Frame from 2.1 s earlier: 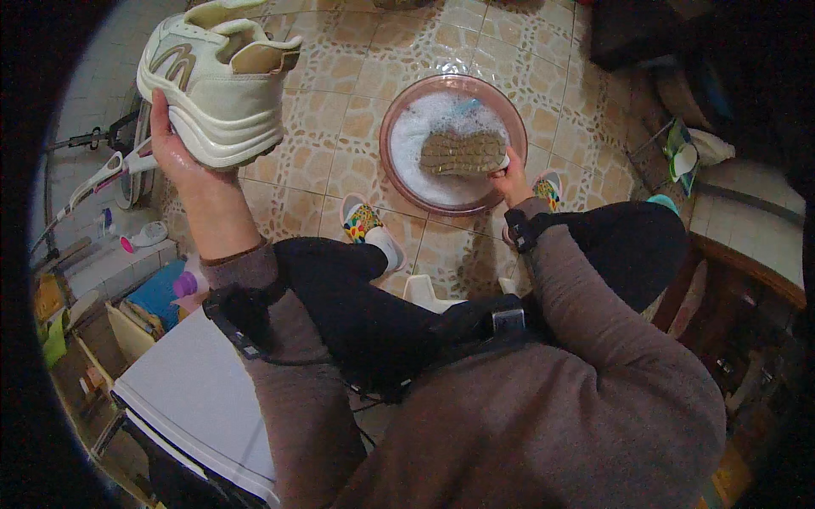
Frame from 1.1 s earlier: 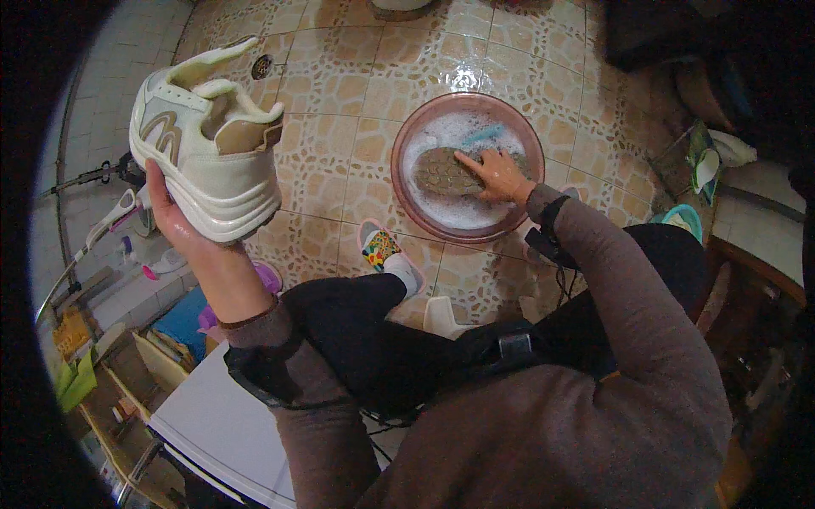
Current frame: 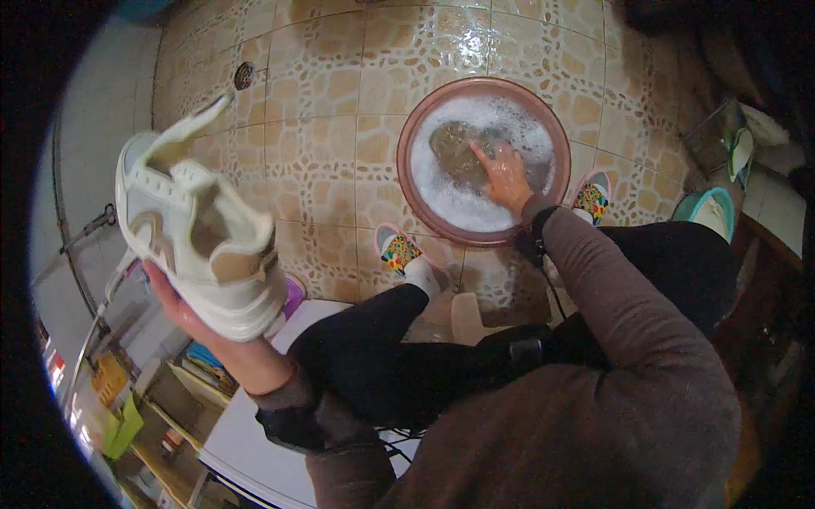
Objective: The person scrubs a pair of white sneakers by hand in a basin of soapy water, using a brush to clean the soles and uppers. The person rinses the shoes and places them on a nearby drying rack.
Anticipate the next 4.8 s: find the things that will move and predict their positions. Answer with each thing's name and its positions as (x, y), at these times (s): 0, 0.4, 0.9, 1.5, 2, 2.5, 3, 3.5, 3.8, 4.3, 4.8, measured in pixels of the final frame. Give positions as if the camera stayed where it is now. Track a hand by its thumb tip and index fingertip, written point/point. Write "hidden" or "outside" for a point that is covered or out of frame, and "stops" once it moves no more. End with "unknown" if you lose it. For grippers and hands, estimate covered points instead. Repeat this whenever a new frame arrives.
white sneaker with tan trim: (201, 235) (183, 250) (183, 249) (185, 243) (185, 251) (260, 145) (274, 162) (244, 194) (255, 181) (295, 168) (453, 110)
white sneaker with tan trim: (469, 155) (482, 138) (481, 143) (474, 142) (481, 159) (487, 159) stops
folding stool with green plaid seat: (728, 146) (728, 146) (728, 146) (728, 146) (728, 146) (728, 146) (728, 146) (728, 146) (731, 110) (646, 72) (613, 53)
left hand: (147, 257)/(171, 207) (138, 277)/(147, 222) (142, 278)/(152, 227) (139, 288)/(152, 221) (137, 287)/(159, 223) (192, 177)/(242, 111) (207, 197)/(256, 136) (200, 218)/(233, 175) (211, 210)/(244, 168) (225, 200)/(274, 139) (371, 100)/(432, 72)
right hand: (485, 183)/(473, 142) (486, 166)/(481, 117) (481, 169)/(482, 122) (475, 165)/(479, 127) (462, 178)/(465, 135) (424, 156)/(388, 149) (703, 81)/(682, 73) (708, 106)/(698, 104) (683, 94)/(680, 100) (583, 85)/(564, 84) (642, 72)/(598, 41)

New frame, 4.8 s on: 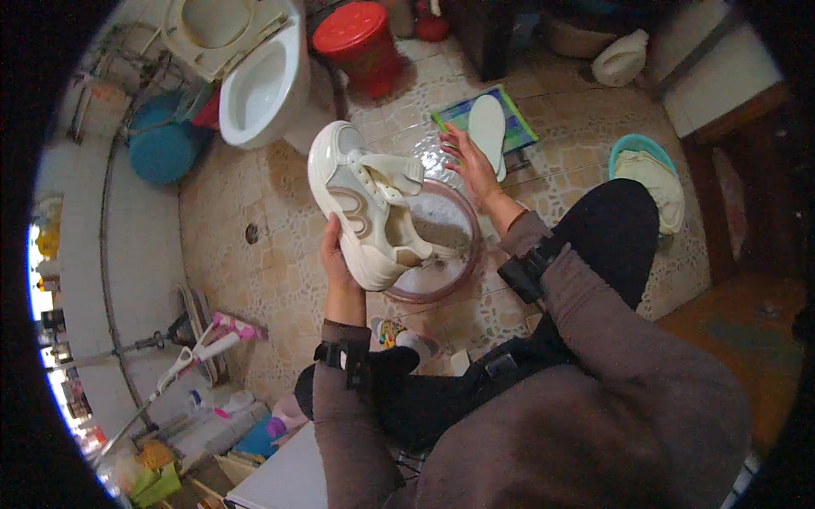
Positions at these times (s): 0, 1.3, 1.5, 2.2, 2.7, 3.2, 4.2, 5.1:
white sneaker with tan trim: (362, 207) (498, 123) (500, 123) (502, 133) stops
white sneaker with tan trim: (439, 239) (439, 239) (439, 239) (420, 236) (420, 233) (444, 216) (440, 213) (426, 222)
left hand: (332, 214)/(356, 196) (513, 153)/(491, 127) (519, 152)/(495, 130) (407, 243)/(393, 241) (408, 269)/(407, 270) (425, 259)/(429, 257) (440, 236)/(436, 228) (411, 271)/(407, 262)
right hand: (458, 137)/(437, 135) (537, 149)/(528, 155) (539, 148)/(529, 154) (434, 183)/(433, 166) (424, 239)/(421, 209) (452, 193)/(445, 204) (443, 199)/(447, 198) (430, 246)/(427, 211)

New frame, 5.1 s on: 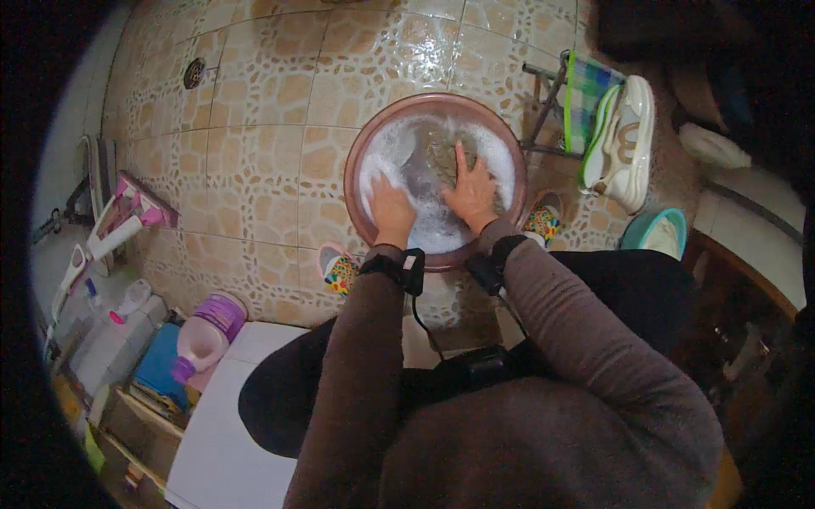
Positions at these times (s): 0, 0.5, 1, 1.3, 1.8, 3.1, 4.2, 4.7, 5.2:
white sneaker with tan trim: (627, 144) (627, 144) (627, 144) (627, 144) (627, 144) (627, 144) (623, 140) (636, 150) (642, 151)
white sneaker with tan trim: (453, 160) (447, 162) (473, 177) (490, 186) (485, 186) (477, 195) (444, 177) stops
blue scrub brush: hidden (401, 203) (403, 184) (395, 192) (399, 182) (471, 216) (413, 203) stops
left hand: (400, 205)/(398, 189) (393, 192)/(382, 173) (391, 204)/(374, 180) (385, 202)/(373, 181) (386, 189)/(365, 175) (466, 201)/(474, 187) (605, 179)/(597, 164) (623, 204)/(619, 175) (623, 211)/(645, 187)
right hand: (441, 188)/(460, 145) (441, 186)/(460, 145) (483, 167)/(489, 144) (521, 164)/(482, 158) (523, 162)/(480, 146) (497, 161)/(467, 161) (606, 216)/(607, 205) (655, 163)/(648, 158) (659, 165)/(650, 165)

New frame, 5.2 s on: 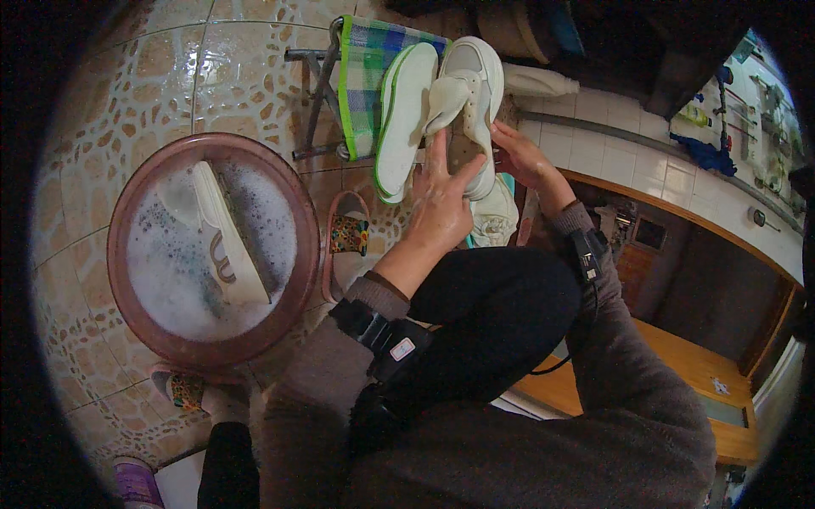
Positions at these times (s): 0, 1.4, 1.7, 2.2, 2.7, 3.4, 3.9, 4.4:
white sneaker with tan trim: (467, 115) (449, 114) stops
white sneaker with tan trim: (225, 235) (234, 226) (248, 233) (214, 210) (230, 199) (226, 210) (229, 211) (216, 219)
left hand: (459, 195)/(483, 160) (202, 235)/(228, 236) (198, 215)/(227, 203) (181, 222)/(164, 208) (213, 214)/(175, 200) (209, 194)/(171, 167) (224, 208)/(207, 175) (204, 201)/(164, 163)
right hand: (491, 125)/(475, 126) (241, 251)/(258, 199) (266, 262)/(275, 195) (248, 256)/(225, 204) (237, 243)/(227, 204) (240, 260)/(233, 201) (233, 252)/(228, 200) (236, 268)/(242, 193)

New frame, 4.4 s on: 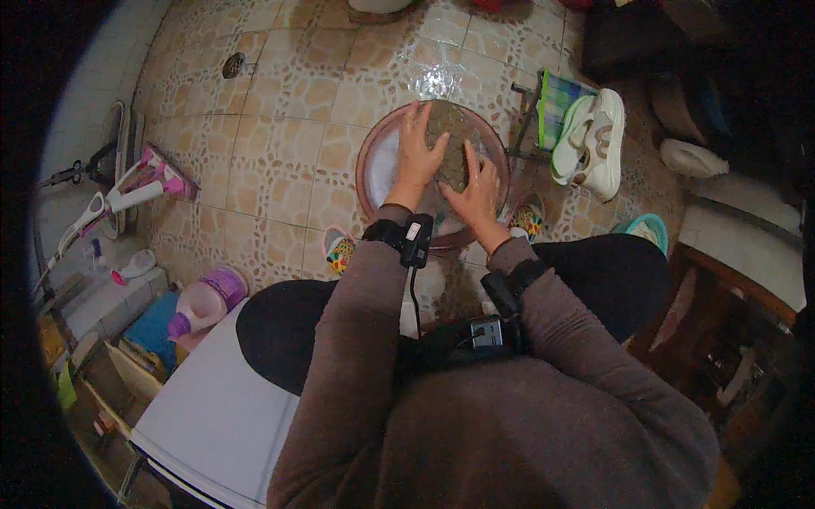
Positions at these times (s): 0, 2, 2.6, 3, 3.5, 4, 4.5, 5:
white sneaker with tan trim: (448, 146) (470, 146) (470, 151) (453, 161) (449, 169) (459, 162) (468, 151) (455, 164)
blue scrub brush: hidden hidden (434, 200) (406, 174) (419, 204) (429, 230) (431, 220) hidden
left hand: (444, 137)/(429, 106) (421, 108)/(440, 111) (421, 213)/(414, 207) (402, 194)/(399, 208) (404, 229)/(396, 231) (409, 209)/(411, 217) (416, 205)/(414, 209) (414, 221)/(412, 225)
right hand: (443, 187)/(468, 142) (464, 189)/(489, 146) (459, 184)/(480, 147) (440, 186)/(456, 148) (428, 184)/(438, 146) (441, 187)/(471, 147) (451, 178)/(482, 134) (440, 188)/(462, 155)

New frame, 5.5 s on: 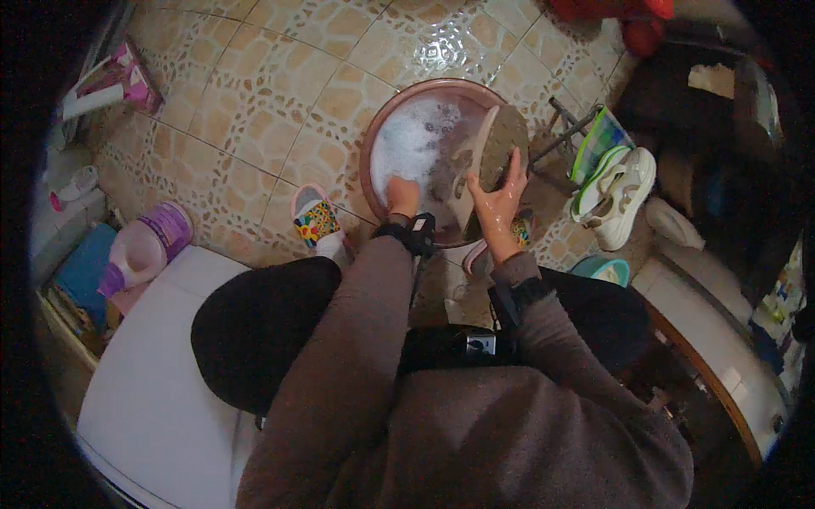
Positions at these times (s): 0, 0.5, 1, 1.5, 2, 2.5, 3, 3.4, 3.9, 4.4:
white sneaker with tan trim: (493, 159) (489, 151) (464, 153) (496, 153) (587, 180) (594, 165) (570, 143) (619, 142) (628, 153) (634, 156)
left hand: (407, 180)/(404, 185) (408, 187)/(408, 192) (405, 195)/(401, 200) (407, 169)/(400, 169) (460, 73)/(503, 91) (515, 63)/(525, 73) (522, 23)/(573, 26) (464, 39)/(519, 58) (601, 114)/(615, 127) (567, 119)/(591, 125)
right hand: (468, 177)/(518, 149) (461, 168)/(507, 140) (440, 171)/(464, 138) (471, 171)/(518, 136) (564, 226)/(645, 160) (574, 233)/(669, 174) (552, 228)/(651, 166) (592, 189)/(691, 141) (612, 156)/(678, 104) (668, 134)/(692, 99)

